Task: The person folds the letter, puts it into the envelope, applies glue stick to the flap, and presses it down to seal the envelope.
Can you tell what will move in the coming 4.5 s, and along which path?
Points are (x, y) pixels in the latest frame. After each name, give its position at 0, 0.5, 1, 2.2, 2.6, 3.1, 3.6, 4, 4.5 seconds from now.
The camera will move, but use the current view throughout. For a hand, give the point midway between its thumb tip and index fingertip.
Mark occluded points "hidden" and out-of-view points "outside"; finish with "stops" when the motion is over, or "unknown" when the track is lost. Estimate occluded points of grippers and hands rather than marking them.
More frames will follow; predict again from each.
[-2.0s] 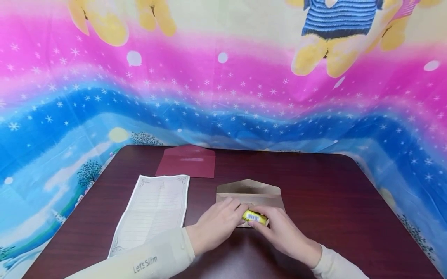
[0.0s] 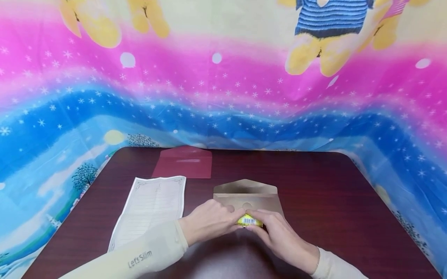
yellow glue stick: (247, 220) (250, 209) (250, 210) (260, 206) (260, 206) (263, 207) (263, 206) (262, 205) (256, 208)
yellow glue stick cap: hidden (233, 204) (230, 202) (202, 190) stops
left hand: (245, 221) (244, 209) (234, 207) (203, 191) (203, 194) (213, 183) (226, 182) (239, 197) (255, 205)
right hand: (244, 223) (252, 214) (253, 213) (262, 210) (262, 211) (264, 212) (264, 211) (262, 212) (258, 214)

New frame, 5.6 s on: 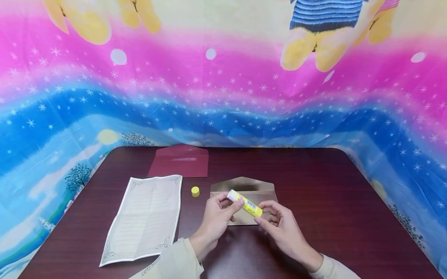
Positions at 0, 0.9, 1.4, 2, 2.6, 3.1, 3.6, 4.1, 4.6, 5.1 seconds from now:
yellow glue stick: (246, 204) (248, 206) (250, 208) (252, 207) (252, 208) (262, 206) (266, 203) (264, 197) (257, 185) (254, 184)
left hand: (245, 199) (248, 201) (250, 205) (251, 203) (253, 205) (250, 200) (237, 210) (228, 217) stops
right hand: (258, 215) (261, 216) (261, 219) (263, 217) (263, 215) (268, 207) (272, 204) (269, 199) (262, 185) (256, 184)

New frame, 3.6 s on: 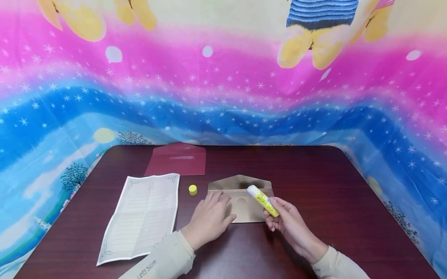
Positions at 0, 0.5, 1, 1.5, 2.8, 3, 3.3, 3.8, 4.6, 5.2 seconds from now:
yellow glue stick: (263, 201) (261, 195) (254, 183) (251, 182) (233, 189) (232, 189) (233, 189) (237, 189) (248, 189) (259, 190)
left hand: (234, 208) (226, 215) stops
right hand: (269, 202) (267, 197) (259, 183) (254, 182) (232, 189) (232, 190) (233, 191) (238, 191) (250, 192) (260, 191)

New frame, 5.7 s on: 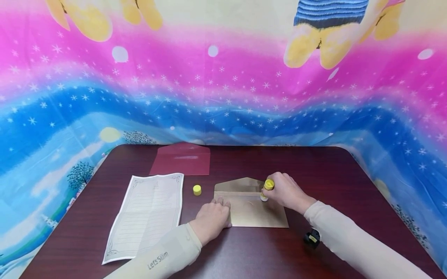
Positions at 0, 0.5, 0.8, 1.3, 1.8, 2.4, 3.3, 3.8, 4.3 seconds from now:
yellow glue stick: (267, 190) (267, 185) (255, 182) (234, 188) (236, 189) (245, 190) (264, 190) (270, 189) (277, 181)
right hand: (269, 192) (268, 185) (254, 183) (233, 190) (237, 191) (245, 191) (264, 189) (270, 191) (278, 180)

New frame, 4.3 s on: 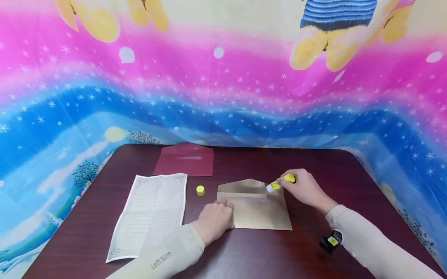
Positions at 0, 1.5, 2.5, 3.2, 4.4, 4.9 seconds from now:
yellow glue stick: (281, 183) (258, 192) (250, 199) stops
left hand: (233, 220) (253, 199) (253, 195) (254, 196) (253, 196) (250, 198)
right hand: (282, 182) (265, 197) (259, 217) (257, 216) (260, 212) (261, 211)

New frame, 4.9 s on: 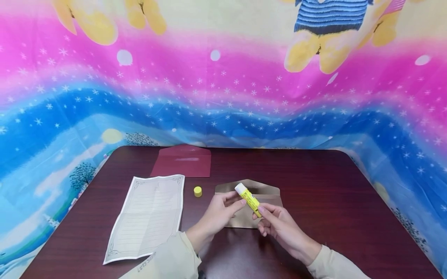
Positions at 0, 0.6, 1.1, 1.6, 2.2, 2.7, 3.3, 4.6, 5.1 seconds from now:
yellow glue stick: (249, 200) (252, 199) (252, 198) (252, 198) (253, 197) (252, 198) (250, 197) (245, 211) (244, 213)
yellow glue stick cap: (198, 191) (198, 191) (198, 191) (199, 189) (206, 181) (214, 184) (221, 192) (227, 208) (226, 211)
left hand: (247, 197) (225, 179) (211, 176) (204, 189) (212, 184) (221, 185) (225, 194) (232, 210) (231, 214)
right hand: (257, 211) (260, 209) (260, 207) (259, 206) (260, 204) (260, 205) (258, 200) (250, 214) (247, 216)

